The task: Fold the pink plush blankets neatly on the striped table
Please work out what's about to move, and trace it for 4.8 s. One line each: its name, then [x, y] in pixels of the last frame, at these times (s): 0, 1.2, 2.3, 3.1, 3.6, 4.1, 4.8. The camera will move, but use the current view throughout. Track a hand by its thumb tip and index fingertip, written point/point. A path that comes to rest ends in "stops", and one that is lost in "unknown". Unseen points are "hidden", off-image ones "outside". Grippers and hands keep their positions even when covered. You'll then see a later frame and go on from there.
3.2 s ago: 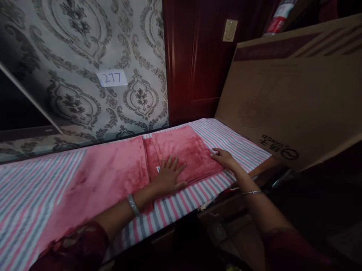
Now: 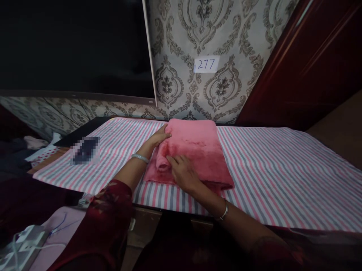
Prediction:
pink plush blanket: [190, 154] [200, 156] [223, 133] [205, 153] [204, 157] stops
left hand: [172, 135]/[170, 123] [159, 143]/[159, 141] unknown
right hand: [172, 166]/[165, 157] [231, 178]/[228, 160] [297, 114]/[294, 110] [246, 159]/[240, 156] [248, 170]/[245, 160] [216, 135]/[214, 125] [208, 144]/[207, 136]

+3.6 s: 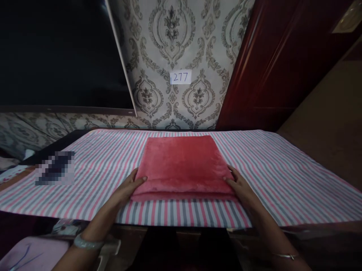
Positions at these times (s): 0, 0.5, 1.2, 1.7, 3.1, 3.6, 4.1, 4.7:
left hand: [148, 177]/[146, 170] [187, 152]/[182, 139] [186, 160]/[181, 149] [167, 152]/[161, 143] [173, 146]/[170, 140] [174, 146]/[171, 140] [174, 145]/[168, 135] [174, 170]/[172, 157]
right hand: [223, 177]/[223, 166] [193, 144]/[191, 135] [189, 153]/[188, 145] [188, 152]/[188, 144] [192, 144]/[193, 139] [198, 144]/[201, 140] [199, 142]/[202, 137] [178, 170]/[178, 158]

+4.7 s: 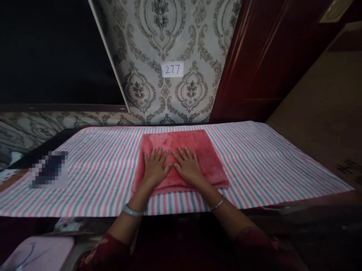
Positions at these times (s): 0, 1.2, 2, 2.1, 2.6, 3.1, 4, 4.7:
left hand: [170, 163]/[167, 151] [185, 186]/[186, 168] [191, 153]/[194, 144] [192, 154]/[194, 145] [160, 139]/[156, 133] [201, 142]/[203, 136] [158, 143]/[155, 134] [164, 166]/[163, 154]
right hand: [174, 163]/[173, 152] [193, 170]/[188, 158] [193, 156]/[193, 146] [194, 157]/[193, 147] [193, 157]/[193, 146] [191, 159]/[191, 149] [192, 158]/[192, 148] [186, 168]/[185, 156]

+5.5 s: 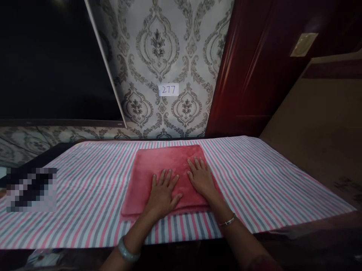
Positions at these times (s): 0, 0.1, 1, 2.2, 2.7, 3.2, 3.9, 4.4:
left hand: [179, 195]/[178, 177] [180, 195]/[178, 177] [129, 196]/[130, 184] [146, 153]/[147, 153] unknown
right hand: [189, 172]/[188, 161] [189, 172]/[188, 161] [140, 219]/[134, 191] [153, 159]/[154, 160] [143, 204]/[133, 190] [138, 208]/[132, 193] [179, 159]/[181, 151] [180, 159]/[180, 152]

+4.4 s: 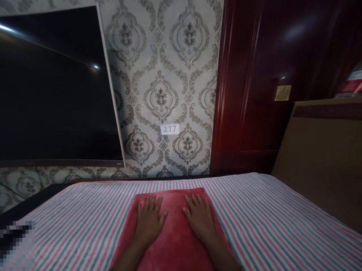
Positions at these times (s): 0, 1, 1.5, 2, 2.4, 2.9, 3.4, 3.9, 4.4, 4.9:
pink plush blanket: [173, 232] [173, 232] [171, 248] [174, 243] [167, 228] [170, 235] [165, 240] stops
left hand: [164, 211]/[161, 199] [148, 241]/[150, 220] [129, 230]/[125, 220] [141, 230]/[139, 222] [132, 215]/[130, 204] [150, 230]/[148, 209] [170, 248]/[171, 224] [190, 251]/[187, 223] [189, 253]/[187, 225] outside/[218, 269]
right hand: [186, 208]/[186, 197] [203, 230]/[201, 214] [213, 224]/[215, 210] [212, 223]/[211, 210] [210, 216]/[214, 200] [212, 243]/[214, 220] outside/[224, 242] outside/[211, 261] [208, 235]/[197, 220] [182, 219]/[176, 203]

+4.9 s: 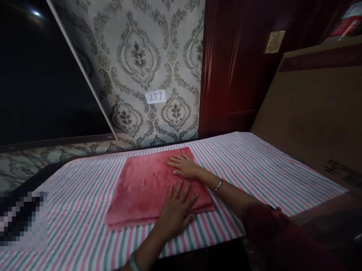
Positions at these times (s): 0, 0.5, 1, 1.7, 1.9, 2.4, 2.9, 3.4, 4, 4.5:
left hand: [192, 216]/[198, 195] [191, 217]/[198, 196] [192, 216]/[198, 195] [174, 220]/[174, 198] [175, 222]/[174, 198] [174, 222]/[174, 199] [149, 223]/[145, 200] [153, 226]/[148, 201] [148, 222]/[145, 200] [147, 196]/[147, 182]
right hand: [172, 172]/[167, 163] [173, 156]/[171, 154] [172, 154]/[171, 149] [153, 171]/[149, 163] [154, 164]/[153, 158] [155, 164]/[154, 157] [128, 188]/[122, 181] [129, 172]/[129, 167] [135, 172]/[134, 161] [164, 169]/[166, 158]

